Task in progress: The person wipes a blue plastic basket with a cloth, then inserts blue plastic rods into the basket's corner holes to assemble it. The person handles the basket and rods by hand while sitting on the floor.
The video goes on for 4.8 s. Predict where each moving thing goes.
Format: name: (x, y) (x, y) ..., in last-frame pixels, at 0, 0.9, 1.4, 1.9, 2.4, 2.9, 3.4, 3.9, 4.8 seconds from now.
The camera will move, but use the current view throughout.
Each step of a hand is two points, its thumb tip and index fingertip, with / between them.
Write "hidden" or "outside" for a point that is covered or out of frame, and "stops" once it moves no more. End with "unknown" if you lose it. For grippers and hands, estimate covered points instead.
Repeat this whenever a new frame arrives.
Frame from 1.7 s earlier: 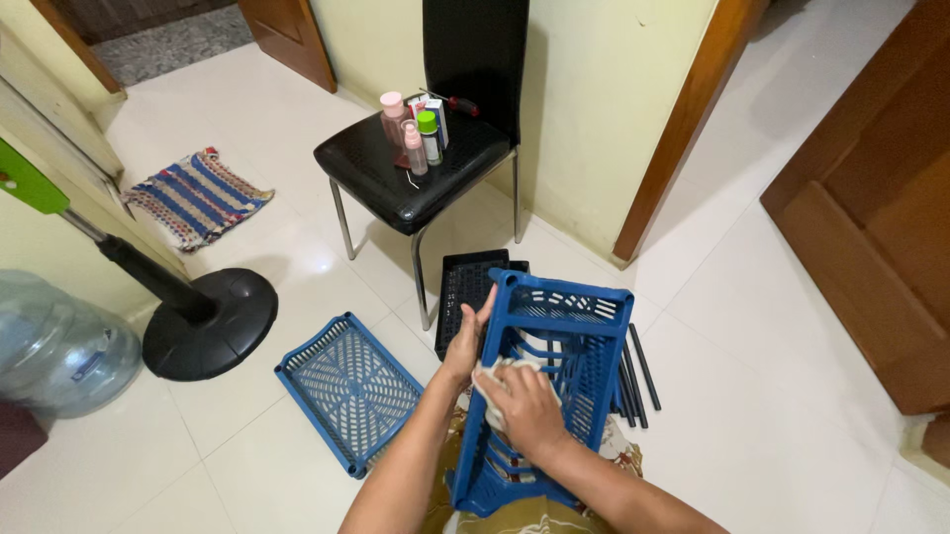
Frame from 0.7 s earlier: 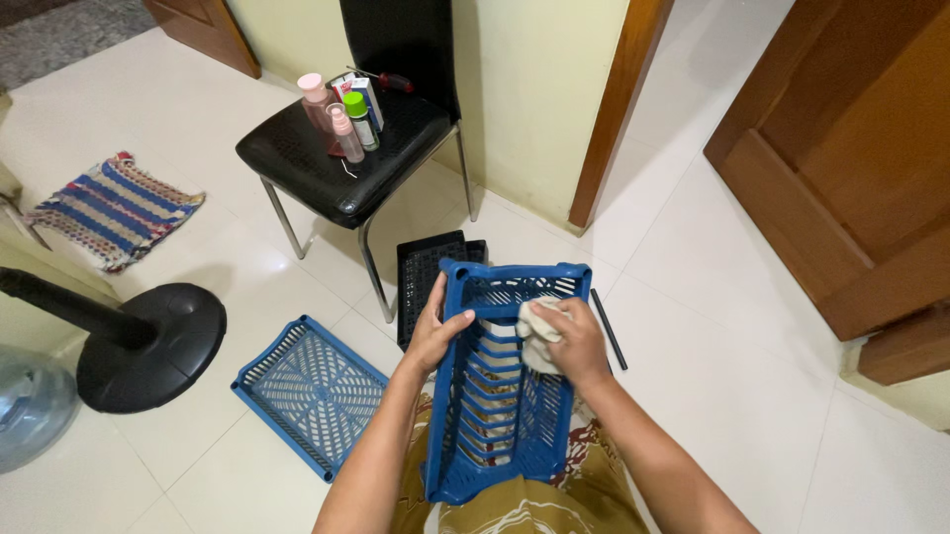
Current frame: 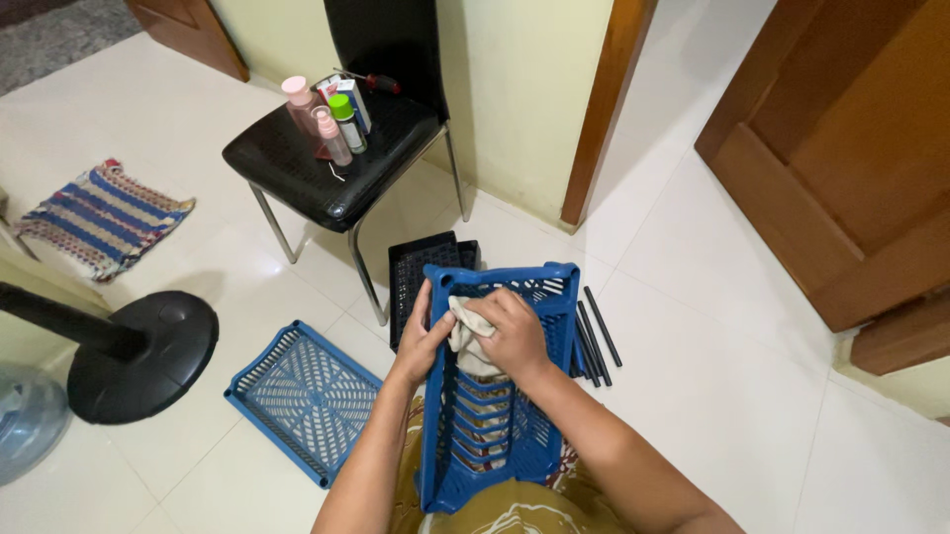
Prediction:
off-white wiping cloth: (472, 335) (515, 285) (524, 296) (572, 295) (529, 305) (543, 316) (572, 294) (510, 286) (557, 300)
right hand: (471, 323)/(469, 308) (456, 309)/(459, 289) (461, 345)/(460, 289) (539, 322)/(529, 300) (488, 338)/(469, 298) (513, 331)/(527, 304) (591, 268)/(581, 259) (481, 297)/(458, 265) (599, 307)/(566, 276)

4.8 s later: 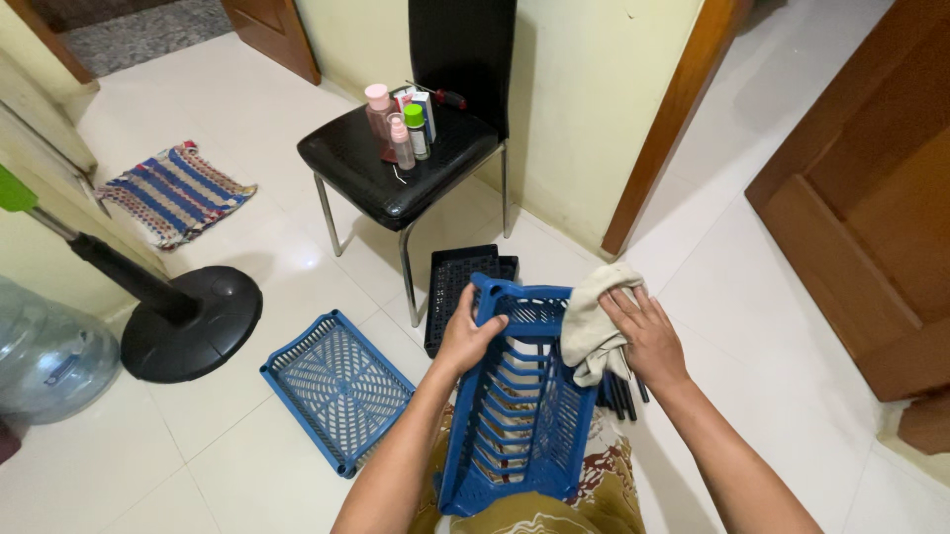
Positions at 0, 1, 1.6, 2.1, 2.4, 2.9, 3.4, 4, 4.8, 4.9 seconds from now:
off-white wiping cloth: (594, 323) (583, 309) (550, 320) (603, 300) (656, 319) (609, 328) (609, 342) (611, 348) (609, 340) (608, 339)
left hand: (503, 320)/(471, 282) (485, 324)/(488, 305) (484, 328)/(487, 289) (476, 324)/(477, 292) (460, 324)/(464, 310) (465, 321)/(467, 285) (465, 320)/(466, 287) (458, 321)/(461, 289) stops
right hand: (635, 336)/(606, 300) (475, 321)/(456, 282) (582, 333)/(556, 306) (624, 328)/(622, 313) (690, 289)/(679, 298) (593, 309)/(602, 300) (604, 316)/(601, 297) (618, 313)/(618, 304) (595, 315)/(600, 297) (600, 315)/(600, 296)

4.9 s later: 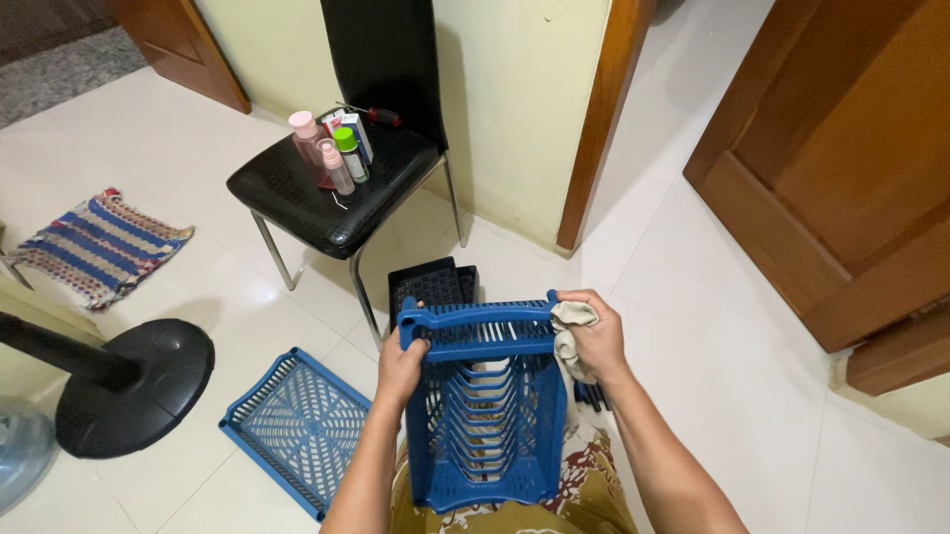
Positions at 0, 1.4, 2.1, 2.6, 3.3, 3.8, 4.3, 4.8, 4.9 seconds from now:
off-white wiping cloth: (572, 338) (598, 361) (604, 348) (608, 379) (433, 326) (577, 283) (466, 340) (438, 328) (441, 333)
left hand: (424, 342)/(422, 316) (426, 344)/(423, 309) (418, 350)/(421, 335) (425, 366)/(430, 359) (436, 352)/(439, 329) (433, 339)/(432, 303) (434, 302)/(442, 295) (413, 313)/(422, 300) (417, 314)/(427, 304)
right hand: (560, 316)/(558, 298) (611, 298)/(607, 295) (607, 314)/(600, 298) (574, 348)/(559, 333) (420, 340)/(416, 308) (554, 276)/(563, 271) (443, 320)/(469, 294) (440, 366)/(434, 326) (453, 352)/(432, 319)

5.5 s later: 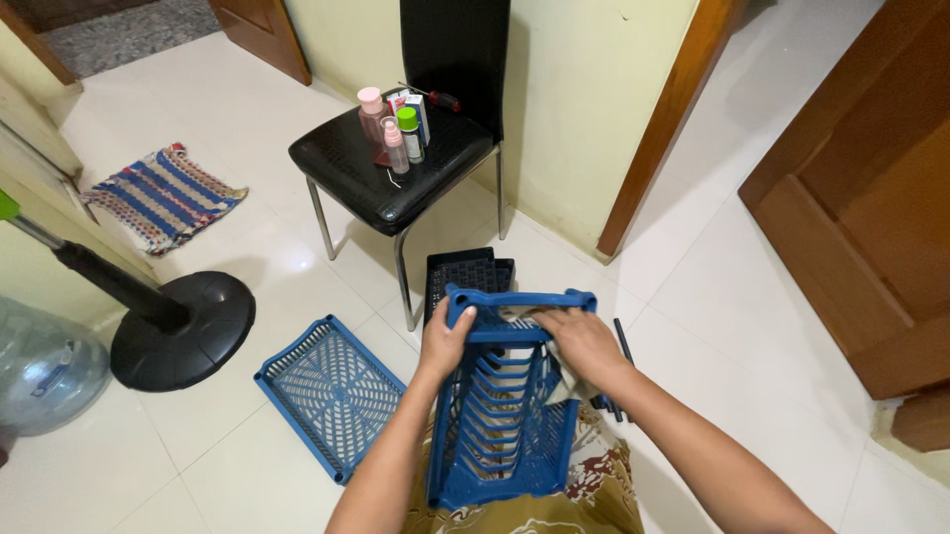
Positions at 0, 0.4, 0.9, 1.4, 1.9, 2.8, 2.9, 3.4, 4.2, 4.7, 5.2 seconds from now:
blue plastic dish rack basket: (509, 396) (516, 393) (508, 396) (511, 394) (514, 400) (527, 397) (525, 396) (536, 393) (519, 395) (513, 388) (518, 361)
off-white wiping cloth: (561, 363) (532, 355) (470, 336) (489, 342) (529, 371) (616, 391) (617, 391) (505, 390) (554, 399) (499, 425) (500, 343)
left hand: (471, 309)/(455, 295) (454, 301)/(465, 292) (444, 301)/(460, 300) (451, 304)/(463, 296) (480, 303)/(462, 293) (507, 295)/(492, 285) (505, 293)/(488, 284) (498, 297)/(491, 283) (480, 298)/(475, 285) (475, 320)/(461, 291) (464, 342)/(450, 315)
right hand: (557, 338)/(535, 315) (530, 355)/(510, 331) (485, 371)/(468, 324) (493, 364)/(463, 332) (539, 328)/(511, 316) (619, 352)/(606, 326) (622, 357)/(609, 323) (507, 348)/(497, 307) (545, 356)/(532, 321) (521, 424)/(498, 388) (493, 353)/(494, 328)

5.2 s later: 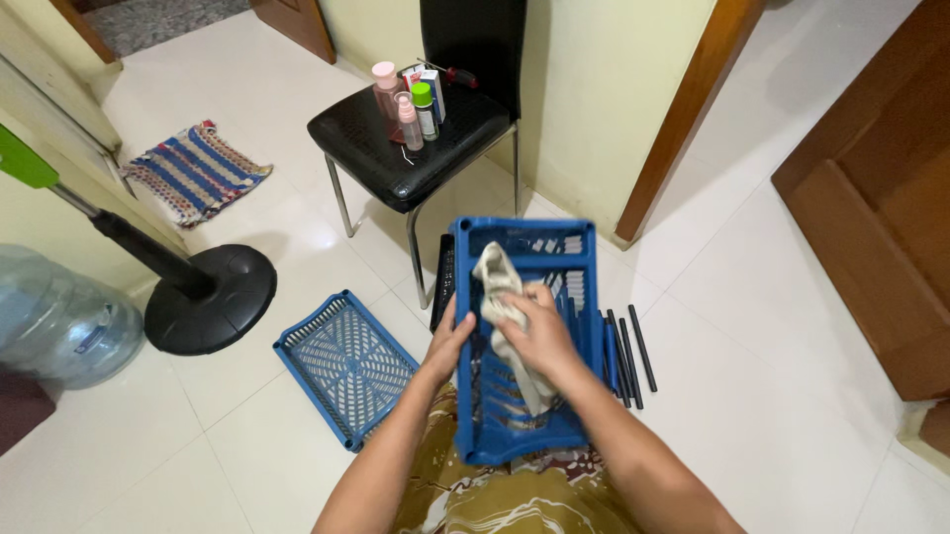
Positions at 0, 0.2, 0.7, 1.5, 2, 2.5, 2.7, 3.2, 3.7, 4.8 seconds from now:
blue plastic dish rack basket: (527, 338) (544, 325) (535, 295) (521, 286) (548, 312) (557, 354) (559, 366) (547, 361) (566, 377) (555, 372)
off-white wiping cloth: (508, 319) (536, 349) (541, 369) (527, 360) (547, 324) (570, 363) (573, 365) (546, 288) (589, 363) (569, 356)
left hand: (473, 317)/(462, 291) (480, 306)/(476, 273) (449, 277)/(483, 276) (456, 278)/(461, 254) (497, 307)/(474, 266) (505, 329)/(494, 292) (503, 336)/(495, 299) (485, 327)/(494, 311) (508, 342)/(499, 307) (487, 334)/(496, 314)
right hand: (501, 328)/(503, 304) (485, 307)/(486, 271) (502, 411)/(495, 396) (514, 396)/(499, 380) (509, 284)/(516, 266) (557, 281)/(564, 283) (566, 289)/(576, 291) (549, 316)/(545, 289) (573, 329)/(567, 312) (551, 326)/(527, 300)

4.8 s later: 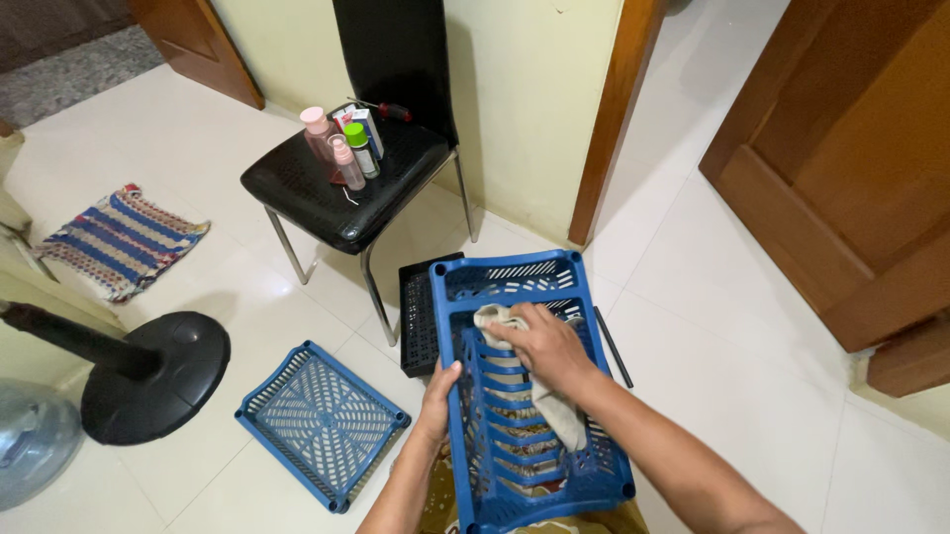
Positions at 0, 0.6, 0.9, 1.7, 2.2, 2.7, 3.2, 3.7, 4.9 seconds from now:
blue plastic dish rack basket: (528, 390) (533, 396) (530, 400) (468, 329) (452, 310) (454, 318) (425, 321) (407, 351) (475, 351)
off-white wiping cloth: (537, 374) (555, 384) (564, 390) (561, 400) (494, 329) (483, 325) (491, 362) (522, 421) (489, 389)
left hand: (456, 365)/(462, 342) (471, 367)/(461, 333) (471, 375)/(457, 339) (404, 337)/(426, 329) (392, 325)/(394, 301) (396, 333)/(386, 301) (382, 346)/(359, 316) (351, 377)/(383, 372) (345, 496)/(302, 526)
right hand: (515, 347)/(488, 325) (542, 340)/(526, 320) (558, 339)/(553, 330) (550, 360)/(541, 357) (494, 327)/(482, 301) (483, 300)/(476, 277) (502, 364)/(505, 362) (518, 371)/(508, 365) (484, 339)/(469, 345)

